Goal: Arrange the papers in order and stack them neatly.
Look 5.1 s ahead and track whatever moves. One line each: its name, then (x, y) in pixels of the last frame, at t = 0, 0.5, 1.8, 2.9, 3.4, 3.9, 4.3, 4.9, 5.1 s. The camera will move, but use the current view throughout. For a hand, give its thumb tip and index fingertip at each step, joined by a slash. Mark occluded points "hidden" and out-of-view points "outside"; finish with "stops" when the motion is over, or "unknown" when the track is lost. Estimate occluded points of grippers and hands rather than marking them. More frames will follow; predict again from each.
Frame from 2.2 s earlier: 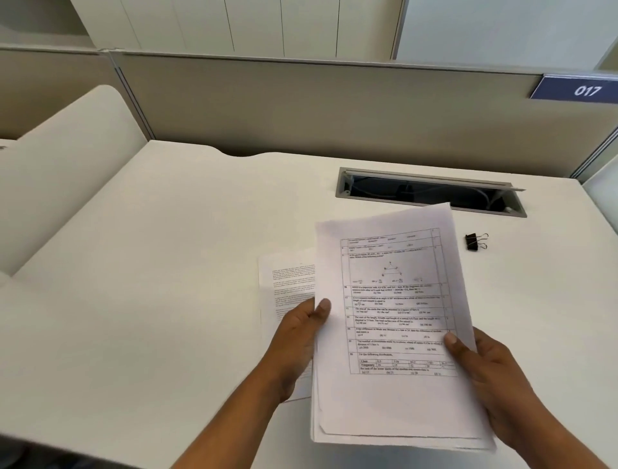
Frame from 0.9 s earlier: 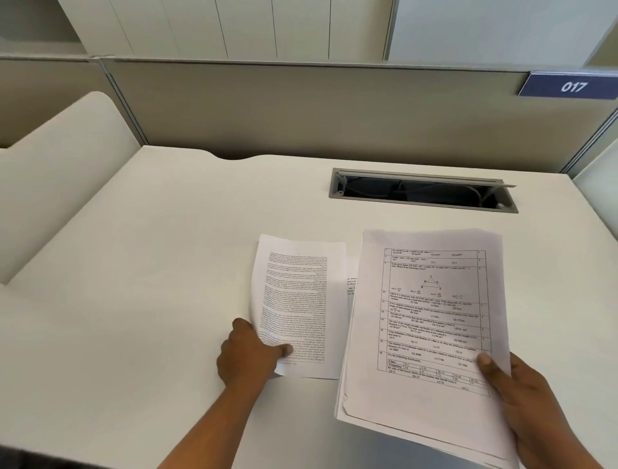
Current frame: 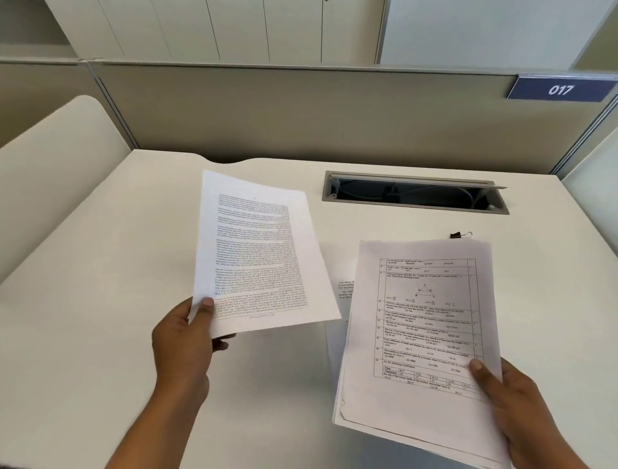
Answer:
stack of printed papers: (423, 340) (399, 334) (385, 326) (318, 315) (295, 328) (287, 329) (287, 318) (348, 318) (350, 313)
sheet with dense paragraphs: (261, 256) (377, 312) (376, 320) (315, 313) (292, 325) (285, 326) (285, 315) hidden hidden
hole-punched printed sheet: (339, 305) (339, 305) (339, 305) (339, 305) (398, 332) (396, 335) (464, 300) (355, 301) (351, 300)
left hand: (208, 301)/(213, 295) (312, 338)/(323, 341) (338, 327)/(351, 326) (283, 324)/(286, 313) (262, 337)/(266, 325) (256, 336)/(260, 324) (258, 325)/(260, 313) (313, 322)/(315, 316) (314, 319)/(316, 312)
right hand: (470, 362)/(459, 357) (441, 337)/(431, 338) (441, 340)/(427, 325) (437, 361)/(456, 357) (408, 384)/(446, 375) (454, 377)/(451, 380) (494, 364)/(498, 364) (417, 370)/(416, 357) (407, 365)/(421, 351)

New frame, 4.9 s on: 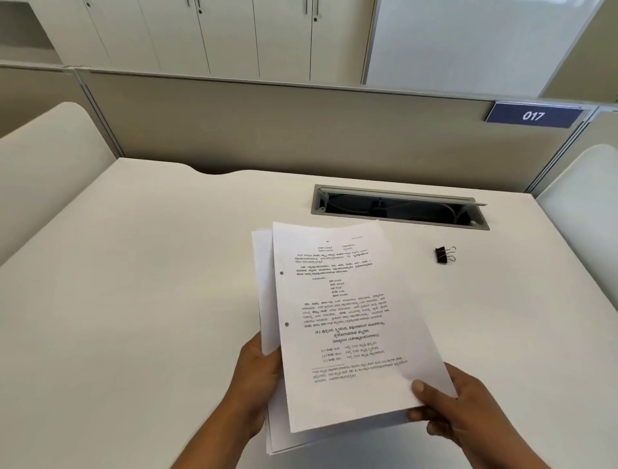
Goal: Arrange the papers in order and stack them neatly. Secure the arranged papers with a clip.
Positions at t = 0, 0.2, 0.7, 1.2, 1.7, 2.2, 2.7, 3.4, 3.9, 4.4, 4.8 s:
stack of printed papers: (338, 334) (341, 329) (362, 322) (370, 252) (376, 255) (377, 261) (377, 264) (374, 265) (368, 268) (363, 316) (354, 324)
hole-punched printed sheet: (350, 319) (345, 319) (364, 317) (370, 254) (375, 259) (377, 264) (376, 267) (374, 268) (367, 271) (362, 319) (353, 326)
left hand: (303, 338)/(305, 332) (305, 335)/(306, 328) (307, 293)/(327, 305) (335, 270)/(338, 253) (343, 258)/(352, 242) (349, 253)/(351, 238) (349, 266)/(349, 252) (345, 264)/(349, 255) (338, 252)/(343, 247) (318, 253)/(328, 253) (315, 265)/(318, 259)
right hand: (406, 386)/(405, 373) (397, 381)/(410, 367) (399, 321)/(388, 312) (402, 269)/(401, 264) (407, 255)/(403, 245) (405, 266)/(403, 241) (398, 276)/(401, 252) (396, 281)/(396, 260) (393, 282)/(388, 269) (391, 312)/(385, 306) (394, 305)/(395, 310)

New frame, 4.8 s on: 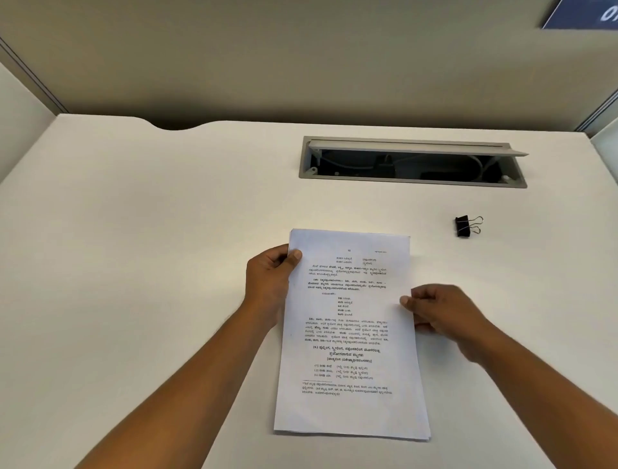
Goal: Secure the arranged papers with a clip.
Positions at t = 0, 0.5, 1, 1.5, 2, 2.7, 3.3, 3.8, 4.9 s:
stack of printed papers: (350, 327) (348, 327) (347, 325) (345, 326) (345, 327) (346, 328) (345, 326) (344, 324) (356, 366)
hole-punched printed sheet: (350, 327) (348, 327) (347, 325) (345, 326) (345, 327) (346, 328) (345, 326) (344, 324) (356, 366)
black binder clip: (464, 226) (461, 223) (433, 228) (367, 237) (321, 231) (306, 241) (307, 240) (297, 236) (311, 278)
left hand: (300, 255)/(304, 247) (298, 259)/(300, 252) (296, 258)/(297, 251) (296, 258)/(298, 252) (297, 258)/(299, 252) (299, 260)/(300, 256) (297, 260)/(296, 257) (291, 257)/(289, 255) (286, 384)/(294, 382)
right hand: (401, 300)/(402, 304) (473, 212)/(483, 223) (442, 220)/(449, 221) (380, 244)/(378, 230) (332, 237)/(332, 218) (316, 238)/(310, 228) (328, 207)/(333, 206) (397, 317)/(395, 325) (425, 401)/(418, 399)

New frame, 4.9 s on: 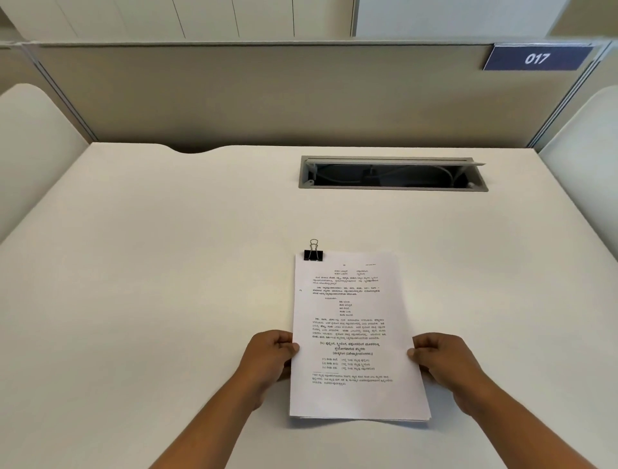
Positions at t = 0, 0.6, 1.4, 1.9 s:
stack of printed papers: (352, 331) (312, 280) (259, 210) (253, 210)
hole-punched printed sheet: (352, 331) (312, 280) (259, 210) (253, 210)
black binder clip: (313, 254) (274, 210) (241, 155) (233, 160)
left hand: (293, 348)/(300, 348) (255, 302)/(262, 297) (213, 223)/(216, 222) (209, 226)/(210, 226)
right hand: (411, 357)/(405, 355) (367, 298)/(363, 296) (300, 228)/(299, 229) (294, 222)/(295, 222)

